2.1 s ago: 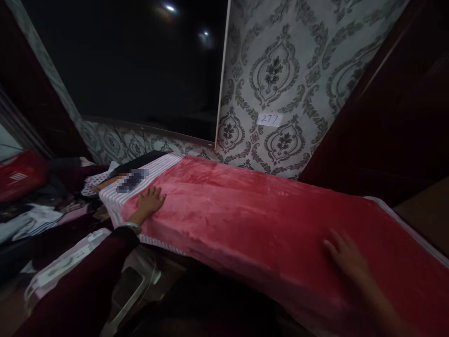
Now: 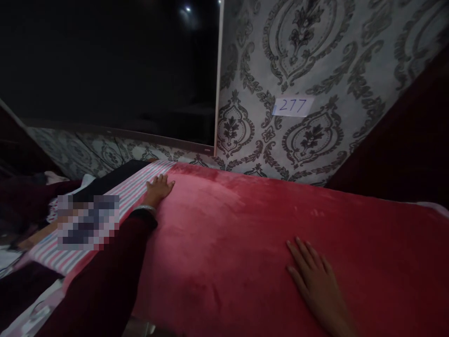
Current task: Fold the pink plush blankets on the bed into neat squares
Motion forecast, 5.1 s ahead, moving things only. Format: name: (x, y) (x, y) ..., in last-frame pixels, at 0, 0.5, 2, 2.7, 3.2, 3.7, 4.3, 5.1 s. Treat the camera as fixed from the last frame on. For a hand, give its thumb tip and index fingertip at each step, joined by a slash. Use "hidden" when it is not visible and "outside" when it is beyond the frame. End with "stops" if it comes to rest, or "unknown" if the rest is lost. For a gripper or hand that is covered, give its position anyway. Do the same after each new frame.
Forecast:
left hand: (171, 182)/(166, 176) (224, 197)/(223, 187) (217, 178)/(215, 171) (253, 188)/(254, 180) (183, 165)/(178, 163) (205, 171)/(202, 170) (349, 270)/(353, 251) (271, 187)/(266, 179)
right hand: (287, 265)/(284, 243) (298, 248)/(292, 227) (312, 226)/(308, 218) (332, 226)/(328, 219) (327, 228)/(325, 222) (335, 224)/(331, 217) (403, 245)/(398, 232) (403, 244)/(393, 234)

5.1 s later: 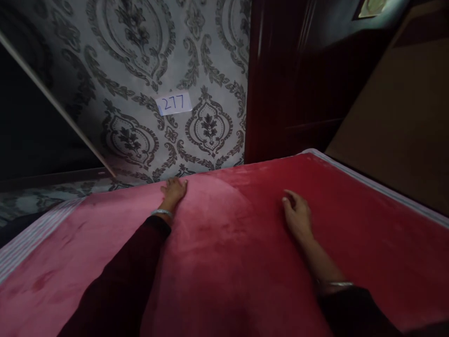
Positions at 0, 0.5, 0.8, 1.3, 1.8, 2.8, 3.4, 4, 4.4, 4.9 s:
left hand: (197, 189)/(193, 182) (274, 229)/(282, 216) (213, 180)/(211, 175) (199, 176)/(199, 177) (301, 239)/(309, 222) (281, 198)/(283, 187) (244, 172)/(240, 166) (322, 217)/(329, 210) (275, 168)/(271, 162) (265, 177)/(260, 169)
right hand: (285, 199)/(283, 192) (305, 196)/(301, 188) (300, 195)/(296, 189) (303, 195)/(298, 189) (322, 191)/(315, 186) (336, 194)/(330, 186) (337, 193)/(331, 186) (356, 193)/(349, 185) (350, 192)/(343, 184) (341, 194)/(330, 188)

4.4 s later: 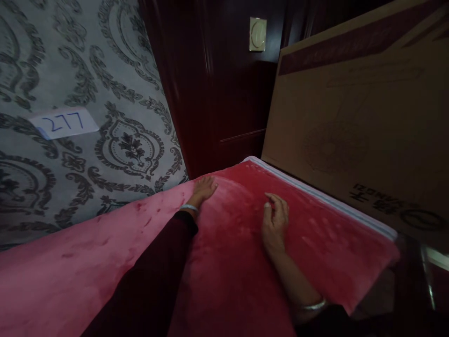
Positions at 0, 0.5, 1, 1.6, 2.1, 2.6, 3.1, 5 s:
left hand: (218, 184)/(216, 178) (207, 197)/(204, 188) (197, 237)/(197, 220) (197, 238)/(199, 221) stops
right hand: (269, 203)/(265, 195) (264, 206)/(258, 200) (252, 209)/(248, 200) (294, 195)/(296, 189) (256, 192)/(256, 184) (233, 193)/(231, 184) (259, 174)/(261, 171) (288, 183)/(290, 184)

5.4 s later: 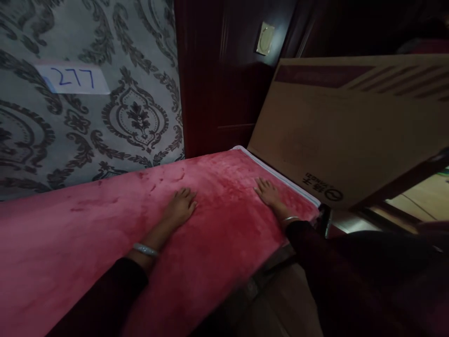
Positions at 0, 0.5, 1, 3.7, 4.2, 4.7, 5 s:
left hand: (194, 202)/(195, 194) (181, 242)/(181, 222) (128, 314)/(130, 279) unknown
right hand: (254, 189)/(254, 181) (253, 204)/(253, 193) (261, 216)/(260, 206) unknown

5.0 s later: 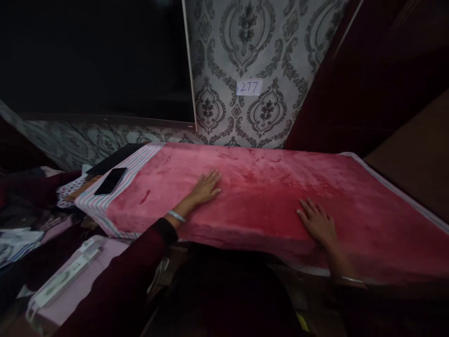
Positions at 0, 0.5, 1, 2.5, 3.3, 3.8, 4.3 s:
left hand: (219, 190)/(219, 176) (248, 243)/(259, 235) (226, 192)/(226, 180) (223, 188)/(224, 178) (222, 187)/(223, 177) unknown
right hand: (299, 210)/(299, 201) (298, 209)/(299, 200) (242, 193)/(246, 180) (373, 228)/(387, 225) (421, 231)/(435, 233) (360, 201)/(362, 194) (412, 215)/(424, 215)

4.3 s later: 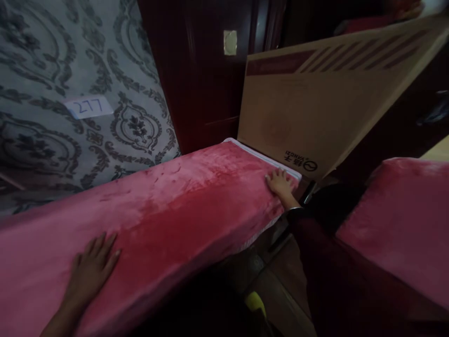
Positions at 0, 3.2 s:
left hand: (111, 255)/(120, 237) outside
right hand: (265, 176)/(270, 171) (222, 227)/(209, 211)

